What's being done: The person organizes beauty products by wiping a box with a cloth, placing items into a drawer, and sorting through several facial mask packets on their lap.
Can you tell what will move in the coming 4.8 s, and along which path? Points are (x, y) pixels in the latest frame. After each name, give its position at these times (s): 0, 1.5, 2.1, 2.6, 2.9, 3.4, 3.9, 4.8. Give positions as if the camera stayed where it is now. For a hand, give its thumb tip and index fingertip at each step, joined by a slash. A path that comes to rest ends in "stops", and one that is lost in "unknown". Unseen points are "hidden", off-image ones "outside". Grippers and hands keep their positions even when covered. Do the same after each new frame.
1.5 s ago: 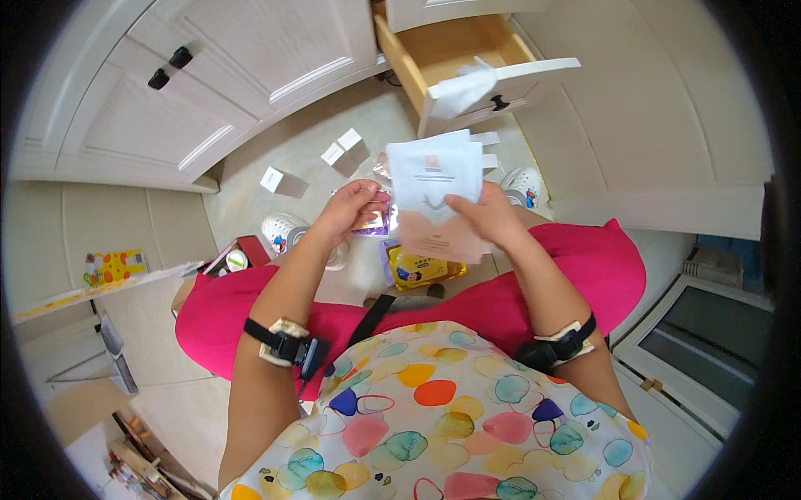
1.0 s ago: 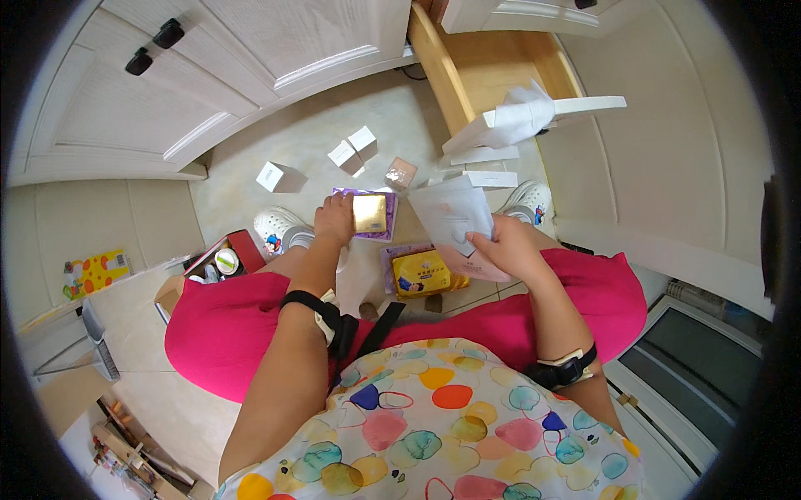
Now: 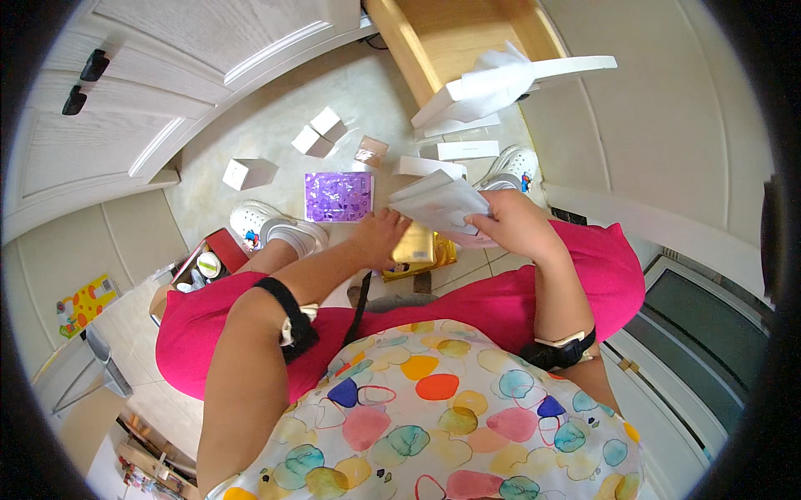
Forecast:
stack of white and pink mask packets: (444, 207) (434, 208) (445, 202) (458, 175) (461, 179) (475, 187) (487, 178) (500, 166)
purple mask packet: (339, 196) (346, 204) (332, 300) (429, 423) hidden hidden hidden hidden
light blue AUPRES mask packet: hidden hidden (318, 212) (393, 258) (396, 260) (411, 233) (403, 187) (316, 163)
blue and white DNA-print mask packet: hidden hidden (375, 236) (316, 185) (332, 184) (397, 140) (417, 104) (420, 171)
left hand: (396, 257)/(410, 215) (331, 195)/(334, 191) (277, 234)/(279, 234) (348, 290)/(344, 300) (350, 291)/(345, 306) (350, 239)/(357, 248) (347, 190)/(342, 175) (281, 186)/(297, 164)
right hand: (472, 219)/(473, 214) (465, 220)/(464, 209) (462, 215)/(456, 197) (457, 203)/(442, 176) (465, 197)/(442, 177) (459, 210)/(434, 184) (455, 201)/(446, 175) (473, 188)/(461, 163)

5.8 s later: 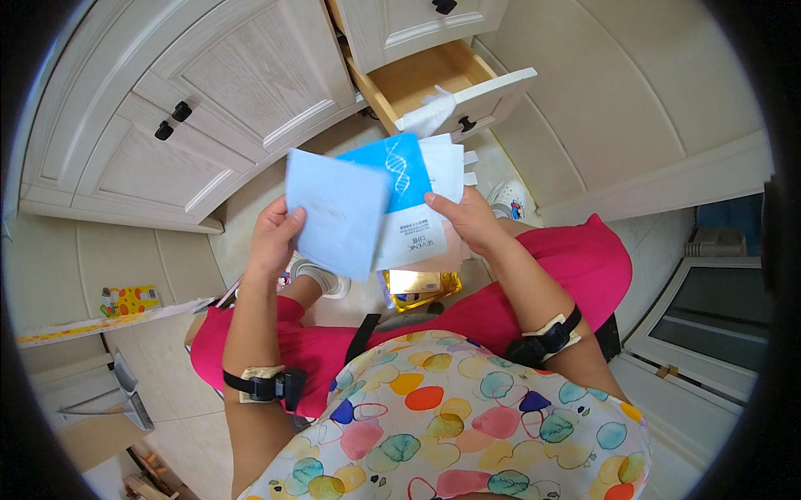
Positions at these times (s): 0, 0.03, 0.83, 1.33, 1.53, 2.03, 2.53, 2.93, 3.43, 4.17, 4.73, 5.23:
stack of white and pink mask packets: (443, 177) (441, 179) (424, 215) (413, 208) (412, 206) (418, 205) (447, 186) (451, 178) (454, 176) (488, 128) (491, 118) (458, 139)
purple mask packet: hidden hidden hidden hidden hidden hidden hidden hidden (323, 228) (311, 171) (282, 153) (361, 162)
light blue AUPRES mask packet: (335, 212) (351, 221) (379, 283) (372, 276) (357, 268) (341, 233) (383, 215) (382, 220) (384, 228) (316, 227) (304, 213) (360, 223)
blue and white DNA-print mask packet: (402, 200) (403, 198) (401, 235) (378, 219) (368, 213) (307, 198) (327, 222) (400, 159) (399, 163) (428, 177) (435, 167) (432, 188)
left hand: (304, 210)/(314, 201) (313, 218)/(322, 211) (380, 257)/(400, 205) (367, 253)/(356, 175) (351, 246)/(325, 183) (310, 218)/(306, 206) (343, 216)/(345, 209) (340, 223)/(349, 218) (350, 236)/(346, 216) (291, 238)/(292, 221) (282, 236)/(282, 214) (329, 231)/(333, 215)
right hand: (427, 198)/(420, 192) (426, 201)/(418, 194) (415, 241)/(402, 228) (413, 226)/(401, 222) (418, 207)/(407, 209) (428, 193)/(416, 191) (428, 202)/(421, 191) (436, 191)/(427, 185) (440, 188)/(428, 183) (483, 159)/(472, 155) (488, 156)/(477, 153) (458, 177)/(449, 173)

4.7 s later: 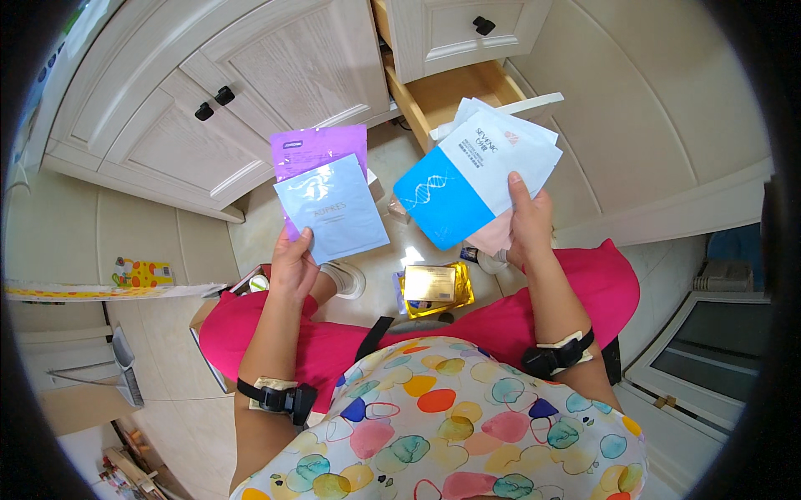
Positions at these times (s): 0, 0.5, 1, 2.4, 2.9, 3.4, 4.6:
stack of white and pink mask packets: (519, 137) (487, 154) (473, 164) (452, 172) (466, 165) (484, 151) (538, 139)
purple mask packet: (318, 150) (393, 167) (388, 185) (430, 283) (427, 273) (336, 274) (364, 180)
light blue AUPRES mask packet: (333, 210) (386, 226) (416, 232) hidden hidden (381, 225) (431, 198)
blue and white DNA-print mask packet: (463, 179) (459, 198) (454, 181) (427, 223) (434, 210) (453, 204) (497, 190)
left hand: (309, 229)/(311, 208) (356, 230)/(361, 215) (380, 228)/(377, 215) (390, 275)/(381, 274) (375, 277)/(384, 269) (272, 265)/(275, 261) (353, 198)/(351, 195)
right hand: (514, 173)/(504, 170) (484, 190)/(476, 186) (471, 200)/(461, 196) (468, 201)/(455, 199) (478, 195)/(467, 189) (499, 189)/(488, 180) (544, 178)/(530, 166)

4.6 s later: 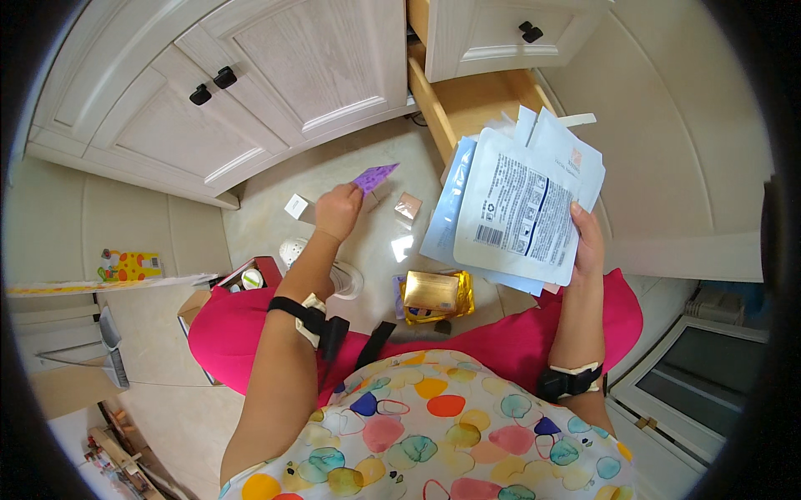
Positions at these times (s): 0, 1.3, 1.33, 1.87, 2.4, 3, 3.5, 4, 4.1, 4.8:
purple mask packet: (373, 179) (368, 190) (367, 191) (367, 190) (369, 191) (373, 191) (373, 193) (366, 201) (359, 209) (384, 244)
light blue AUPRES mask packet: (448, 210) (448, 208) (448, 208) (446, 207) (443, 206) (441, 208) (438, 205) (439, 201) (440, 201) (432, 213)
blue and white DNA-print mask packet: (519, 210) (520, 208) (520, 208) (518, 207) (515, 207) (513, 207) (512, 204) (513, 203) (515, 202) (502, 213)
left hand: (359, 197)/(357, 193) (375, 223)/(374, 215) (375, 222)/(374, 215) (372, 223)/(372, 215) (370, 226)/(367, 207) (363, 223)/(357, 210) (360, 221)/(355, 208) (352, 230)/(346, 218) (343, 237)/(338, 226) (365, 256)/(367, 246)

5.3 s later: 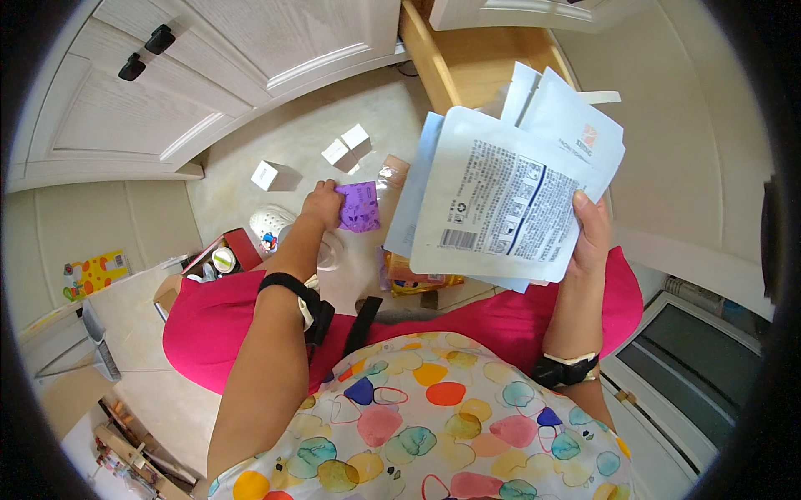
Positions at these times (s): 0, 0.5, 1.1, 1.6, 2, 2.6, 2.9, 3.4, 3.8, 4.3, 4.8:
stack of white and pink mask packets: (578, 137) (563, 140) (550, 137) (545, 144) (551, 137) (559, 171) (540, 202) (536, 190) (566, 197) (527, 201) (491, 196)
purple mask packet: (358, 206) (361, 205) (362, 226) (362, 226) (362, 226) (362, 226) (362, 226) (362, 226) (362, 226) hidden hidden
light blue AUPRES mask packet: (408, 197) (405, 188) (542, 291) (557, 316) (570, 342) (593, 376) (575, 376) (383, 244) (370, 210) (366, 216) (366, 216)
blue and white DNA-print mask packet: (498, 199) (487, 199) (491, 207) (487, 203) (481, 194) (479, 204) (458, 198) hidden hidden hidden hidden
left hand: (336, 219)/(340, 204) (340, 210)/(345, 197) (372, 175)/(375, 187) (437, 199)/(417, 161) (414, 193)/(390, 145) (416, 262)/(457, 220) (369, 234)/(408, 205) (339, 217)/(336, 211) (344, 204)/(337, 194) (358, 217)/(350, 204) (470, 206)/(464, 177)
right hand: (577, 193)/(564, 165) (562, 192)/(551, 169) (559, 194)/(548, 171) (549, 195)/(537, 173) (565, 190)/(529, 175) (547, 200)/(530, 180) (554, 194)/(532, 179) (577, 188)/(557, 168) (599, 208)/(583, 178) (562, 204)/(548, 176) (521, 193)/(508, 175)

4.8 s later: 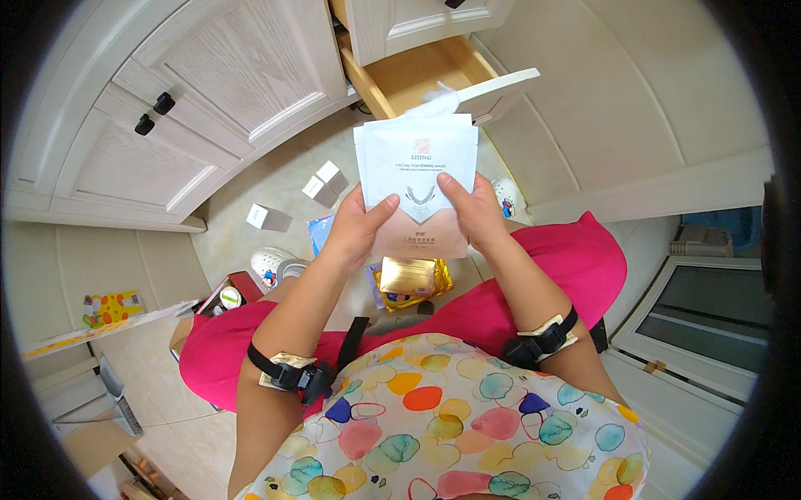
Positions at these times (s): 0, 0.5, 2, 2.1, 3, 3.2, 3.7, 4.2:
stack of white and pink mask packets: (418, 187) (417, 207) (300, 217) (300, 217) (342, 217) (326, 215) (338, 268) (338, 282)
white box with pastel picture: hidden hidden (405, 208) (405, 207) (388, 268) (382, 273) (389, 320) (393, 332)
left hand: (397, 197)/(395, 179) (392, 208)/(390, 188) (283, 224)/(266, 209) (282, 224)/(263, 209) (359, 266)/(355, 244) (352, 267)/(350, 250) (365, 317)/(360, 299) (369, 335)/(361, 310)
right hand: (440, 177)/(432, 168) (448, 172)/(443, 141) (416, 207)/(417, 204) (417, 208)/(417, 205) (399, 244)/(391, 216) (396, 225)/(384, 208) (422, 294)/(409, 273) (430, 316)/(433, 303)

